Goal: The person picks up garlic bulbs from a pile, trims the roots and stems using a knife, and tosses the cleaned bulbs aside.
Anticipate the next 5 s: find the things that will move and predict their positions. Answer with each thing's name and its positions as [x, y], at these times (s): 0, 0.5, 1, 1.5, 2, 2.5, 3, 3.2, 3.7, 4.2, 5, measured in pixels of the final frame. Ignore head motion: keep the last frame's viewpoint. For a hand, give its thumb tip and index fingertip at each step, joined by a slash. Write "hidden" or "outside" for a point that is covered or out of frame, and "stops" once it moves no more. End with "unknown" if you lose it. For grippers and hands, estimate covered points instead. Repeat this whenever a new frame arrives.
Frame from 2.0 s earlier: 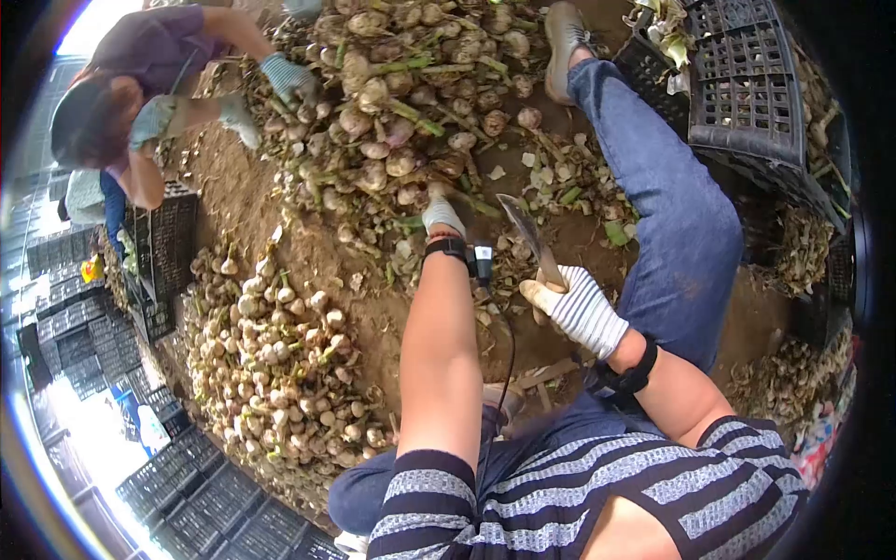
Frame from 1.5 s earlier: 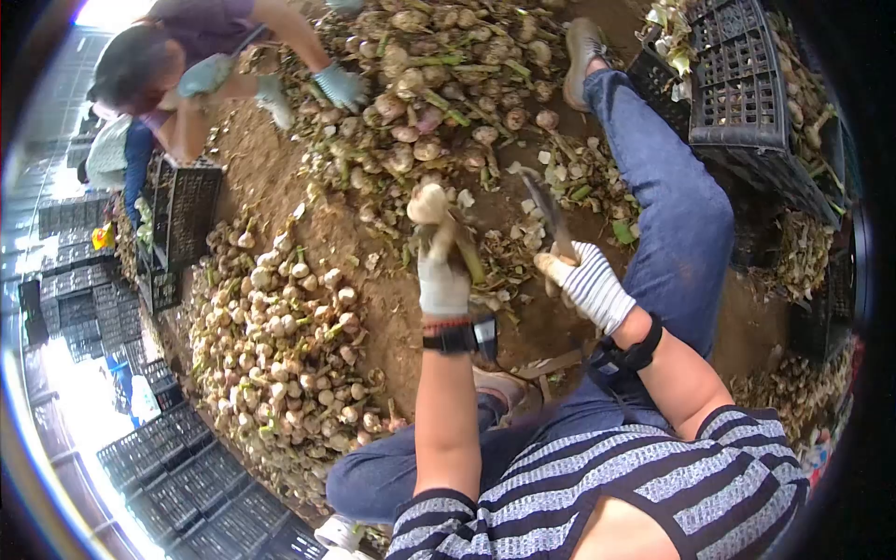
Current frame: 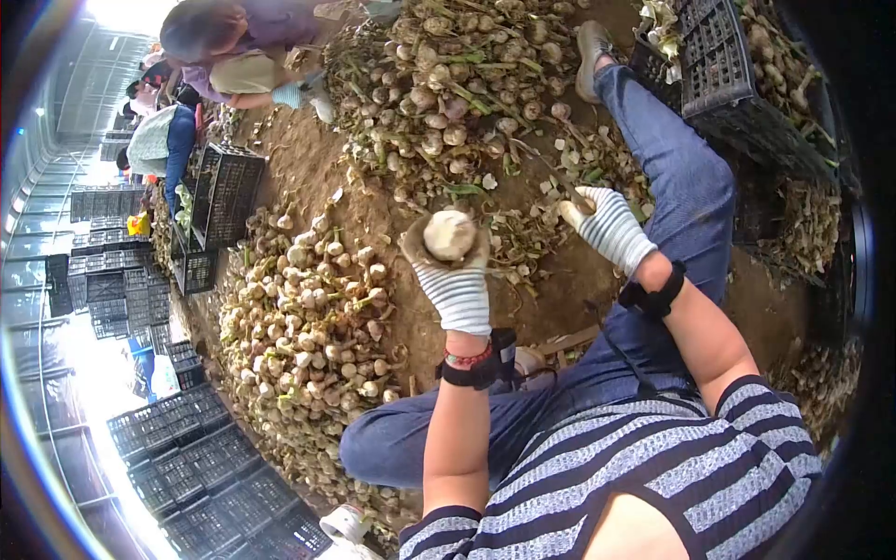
knife with wooden handle: [560, 182] [554, 218] [560, 168] [557, 173] [579, 216] [513, 266] [520, 261] [573, 198] [522, 230] [530, 206] [536, 250]
garlic bulb with stem: [449, 234] [241, 336] hidden hidden hidden hidden hidden hidden hidden hidden hidden
garlic bulb with stem: hidden hidden [461, 165] [484, 196] [479, 246] [499, 253] [504, 267] [469, 273] [457, 250] hidden hidden
garlic bulb with stem: hidden hidden hidden [460, 195] [460, 195] [460, 195] [460, 195] [460, 195] [460, 195] [460, 195] [494, 258]
left hand: [450, 224]/[431, 215] [243, 325]/[239, 310] [468, 174]/[450, 161] [485, 200]/[485, 192] [518, 248]/[499, 231] [538, 265]/[521, 253] [539, 276]/[526, 265] [518, 274]/[487, 250] [466, 242]/[454, 239] [457, 200]/[432, 195] [527, 261]/[513, 241]
right hand: [564, 206]/[570, 207] [548, 230]/[555, 233] [550, 196]/[559, 209] [552, 206]/[557, 217] [570, 227]/[575, 223] [557, 260]/[558, 248] [560, 244]/[555, 233] [569, 202]/[575, 197] [525, 240]/[528, 237] [533, 227]/[542, 236] [562, 252]/[569, 243]

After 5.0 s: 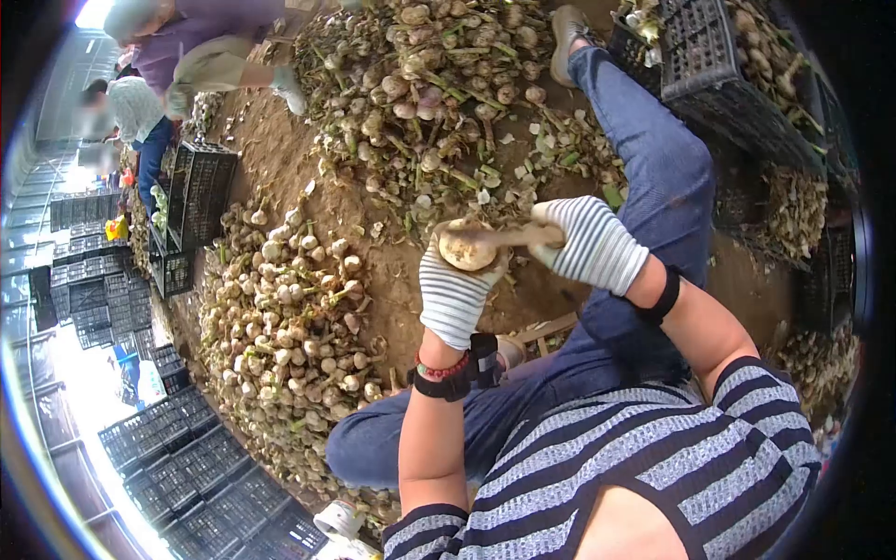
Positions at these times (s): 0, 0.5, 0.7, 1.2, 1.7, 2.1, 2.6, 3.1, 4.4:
knife with wooden handle: [510, 237] [505, 253] [542, 209] [530, 195] [490, 185] [508, 174] [530, 191] [480, 274] [503, 206]
garlic bulb with stem: [466, 246] [489, 255] [494, 276] [417, 244] [206, 362] hidden hidden hidden hidden
garlic bulb with stem: hidden hidden [430, 159] [430, 159] [430, 159] [432, 164] [399, 239] [464, 260] [195, 385]
left hand: [500, 249]/[485, 228] [526, 265]/[503, 237] [529, 271]/[501, 235] [437, 231]/[420, 233] [371, 192]/[367, 188] [445, 179]/[428, 175] [432, 242]/[406, 217] [507, 279]/[498, 264] [266, 277]/[262, 249]
right hand: [536, 239]/[544, 229] [543, 246]/[549, 233] [552, 218]/[553, 209] [523, 208]/[522, 205] [502, 207]/[509, 215] [510, 197]/[516, 204] [524, 207]/[528, 205] [526, 263]/[530, 246] [506, 215]/[514, 222]

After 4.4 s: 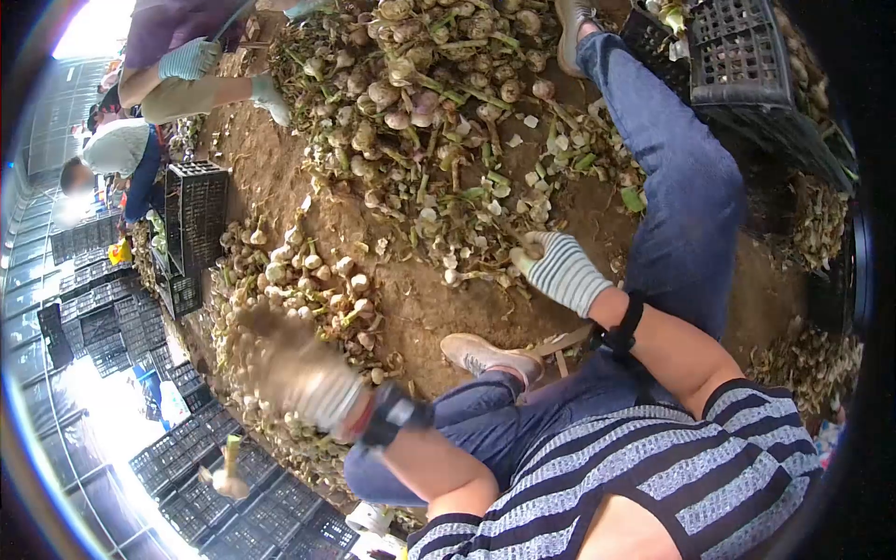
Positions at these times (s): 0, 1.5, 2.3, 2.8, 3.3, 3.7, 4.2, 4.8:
knife with wooden handle: [518, 239] [499, 320] [552, 233] [521, 238] [524, 200] [570, 173] [656, 142] [614, 152]
garlic bulb with stem: hidden [478, 311] [405, 312] [223, 467] hidden hidden hidden hidden
purplish garlic bulb with stem: hidden [450, 169] [450, 169] [450, 169] [471, 174] [492, 161] [520, 145] [446, 213]
left hand: [271, 356]/[260, 325] [526, 333]/[510, 308] [433, 298]/[413, 283] [318, 276]/[315, 252] [479, 179]/[461, 172] [426, 252]/[437, 240] [545, 173]/[536, 145] [419, 201]/[444, 193]
right hand: [522, 252]/[530, 254] [541, 317]/[548, 294] [539, 257]/[541, 239] [516, 248]/[525, 242] [529, 232]/[533, 235] [561, 230]/[564, 237] [623, 177]/[636, 216] [593, 197]/[597, 211]

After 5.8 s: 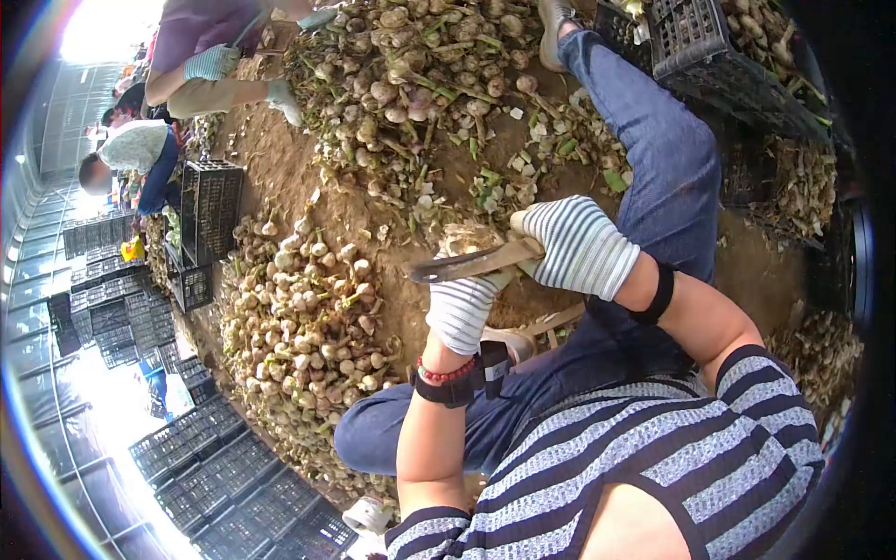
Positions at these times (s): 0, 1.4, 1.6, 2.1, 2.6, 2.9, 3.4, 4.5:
knife with wooden handle: [476, 262] [448, 280] [485, 226] [550, 193] [509, 211] [499, 177] [535, 134] [466, 268]
purplish garlic bulb with stem: [469, 245] [457, 257] [464, 258] [423, 243] [363, 239] [221, 345] hidden hidden
garlic bulb with stem: [477, 106] [477, 106] [477, 106] [477, 106] [477, 106] [477, 106] [483, 127] [453, 255]
left hand: [512, 257]/[498, 249] [483, 265]/[471, 249] [489, 263]/[477, 246] [453, 240]/[422, 228] [376, 247]/[375, 229] [371, 182]/[368, 171] [495, 145]/[480, 130] [500, 277]/[485, 263]
right hand: [528, 256]/[531, 238] [502, 264]/[507, 245] [523, 230]/[529, 218] [538, 198]/[547, 198] [506, 215]/[515, 212] [500, 197]/[510, 209] [516, 168]/[521, 183] [515, 251]/[514, 234]

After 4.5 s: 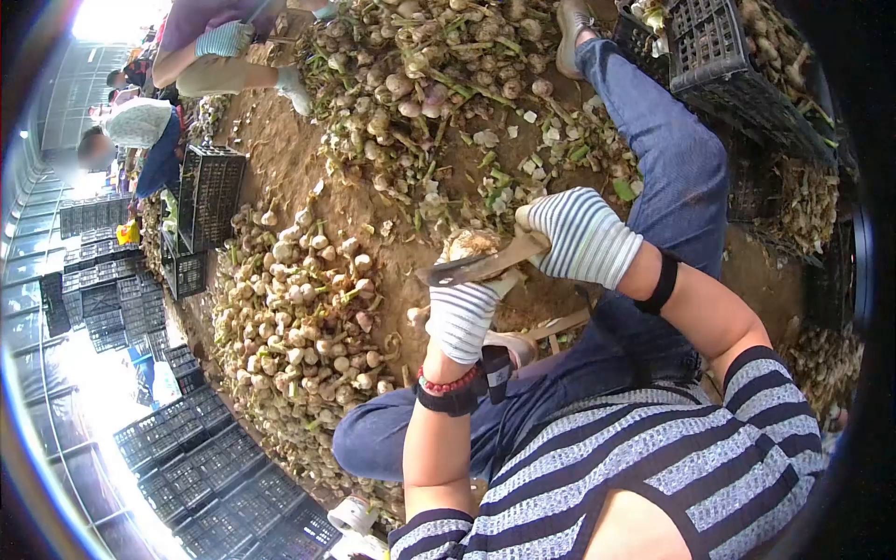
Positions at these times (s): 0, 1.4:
knife with wooden handle: [484, 265] [513, 200]
garlic bulb with stem: [470, 251] [244, 373]
left hand: [517, 276]/[502, 261] [337, 177]/[329, 169]
right hand: [535, 250]/[535, 232] [512, 208]/[526, 219]

